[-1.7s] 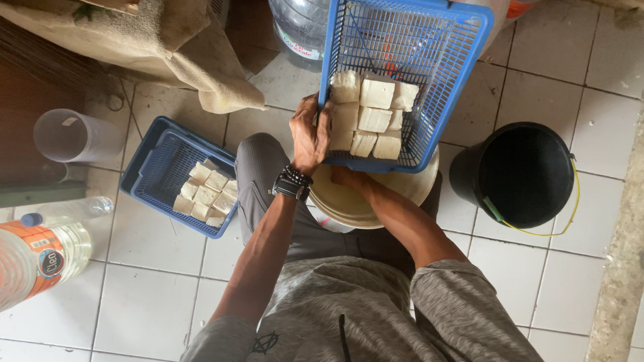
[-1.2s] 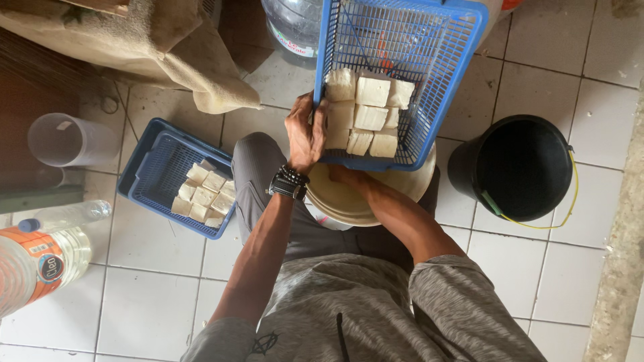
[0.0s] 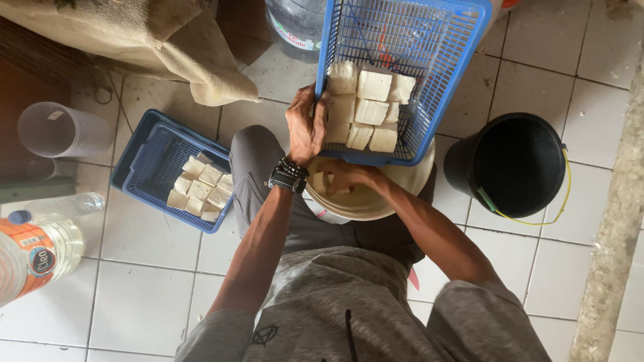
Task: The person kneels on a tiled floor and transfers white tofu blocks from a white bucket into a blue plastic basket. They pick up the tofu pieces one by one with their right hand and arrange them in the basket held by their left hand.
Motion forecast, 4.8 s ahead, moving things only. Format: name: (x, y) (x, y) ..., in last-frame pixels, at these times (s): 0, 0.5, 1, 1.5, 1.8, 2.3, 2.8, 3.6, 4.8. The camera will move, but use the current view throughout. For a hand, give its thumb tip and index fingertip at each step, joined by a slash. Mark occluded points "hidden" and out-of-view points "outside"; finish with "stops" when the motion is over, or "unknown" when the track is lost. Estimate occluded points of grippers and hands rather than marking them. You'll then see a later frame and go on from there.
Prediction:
white tofu block: (322, 182) (352, 166) (338, 137) stops
white tofu block: (342, 187) (371, 168) (351, 138) (417, 97) (404, 90) (403, 95) stops
right hand: (328, 193)/(316, 173) (347, 191)/(344, 170) (337, 147)/(345, 111) (417, 97)/(420, 74) (408, 92)/(405, 72) (415, 97)/(414, 66) (349, 196)/(343, 183) (324, 120)/(323, 108) (326, 108)/(330, 101)

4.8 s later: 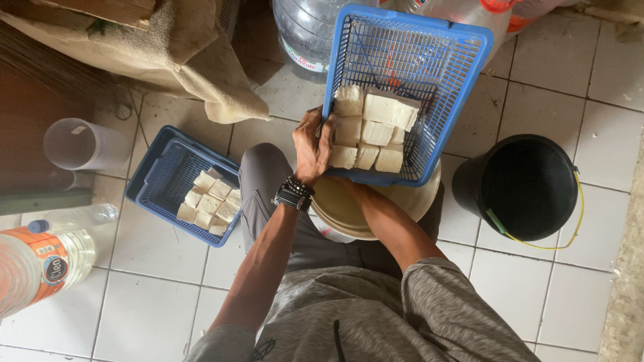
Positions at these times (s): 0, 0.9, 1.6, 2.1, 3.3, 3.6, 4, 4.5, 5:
white tofu block: hidden hidden hidden (353, 206) (343, 139) stops
white tofu block: hidden hidden hidden (363, 211) (356, 142) (359, 135) (365, 114) (348, 106) (347, 104)
right hand: (330, 125)/(334, 118) (341, 129)/(326, 121) (327, 161)/(326, 143) (353, 221)/(346, 200) (338, 153)/(339, 124) (345, 149)/(348, 123) (357, 130)/(363, 104) (347, 120)/(356, 90) (356, 189)/(358, 187)

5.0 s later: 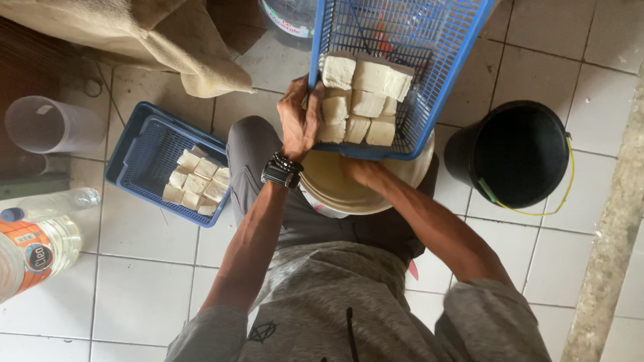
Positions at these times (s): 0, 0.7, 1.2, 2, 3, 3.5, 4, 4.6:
white tofu block: hidden hidden hidden hidden hidden (331, 171) (355, 167) (354, 124)
white tofu block: hidden hidden hidden hidden hidden hidden (380, 167) (378, 123)
white tofu block: hidden hidden hidden hidden hidden hidden (368, 167) (365, 123)
right hand: (349, 163)/(351, 161) (350, 133)/(353, 129) (348, 139)/(351, 132) (345, 142)/(350, 131) (351, 141)/(358, 126) (337, 182)/(337, 163) (360, 189)/(355, 167) (359, 142)/(354, 113)

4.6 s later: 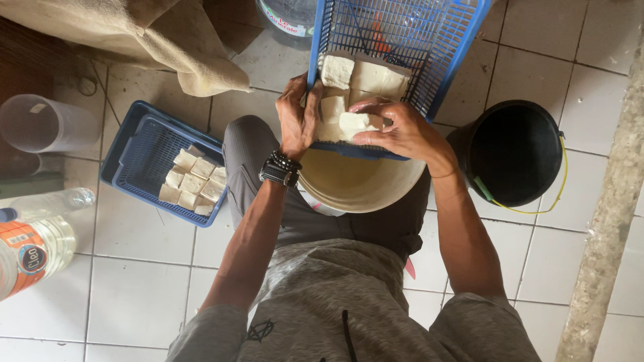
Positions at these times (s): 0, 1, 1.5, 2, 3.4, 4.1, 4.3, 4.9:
white tofu block: (351, 124) (344, 145) (353, 135) stops
white tofu block: (374, 123) (366, 141) (368, 120) (398, 111) (369, 85) stops
white tofu block: (362, 123) (355, 144) (365, 130) (369, 127) (363, 129) (359, 140) (367, 139) (385, 135)
right hand: (356, 142)/(351, 113) (356, 154)/(346, 135) (362, 133)/(361, 111) (395, 118)/(394, 105) (351, 147)/(357, 115) (351, 150)/(361, 133) (356, 147)/(369, 128) (384, 143)/(389, 118)

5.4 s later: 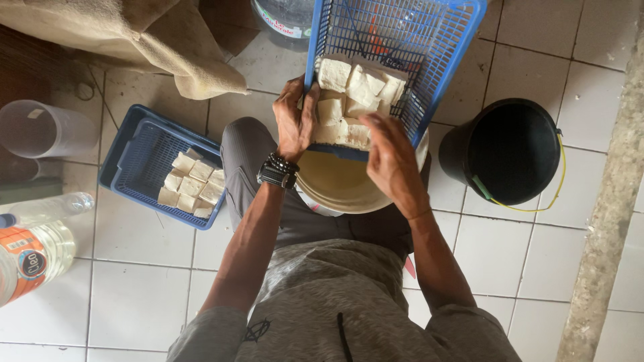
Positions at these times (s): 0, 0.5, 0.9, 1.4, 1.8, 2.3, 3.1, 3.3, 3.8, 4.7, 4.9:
white tofu block: hidden hidden hidden hidden hidden hidden hidden hidden (334, 183) (362, 112) (363, 113)
white tofu block: hidden hidden hidden hidden hidden hidden hidden hidden (343, 190) (375, 108) (375, 109)
right hand: (377, 137)/(365, 115) (354, 106)/(364, 69) (362, 111)/(365, 79) (338, 175)/(334, 172) (330, 174)/(325, 169) (326, 175)/(320, 171) (326, 177)/(318, 173) (327, 177)/(318, 172) (336, 191)/(330, 177) (367, 114)/(386, 87) (368, 120)/(384, 90)

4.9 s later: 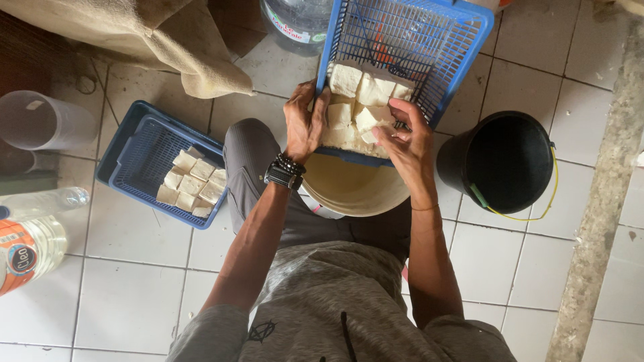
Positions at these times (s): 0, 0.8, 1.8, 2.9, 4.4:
white tofu block: (369, 122) (385, 128) (365, 115) stops
white tofu block: (381, 119) (395, 135) (384, 126) (385, 127) (395, 117)
right hand: (374, 129)/(391, 100) (386, 134)/(388, 114) (366, 131)/(368, 108) (376, 137)/(395, 110) (385, 128)/(406, 101)

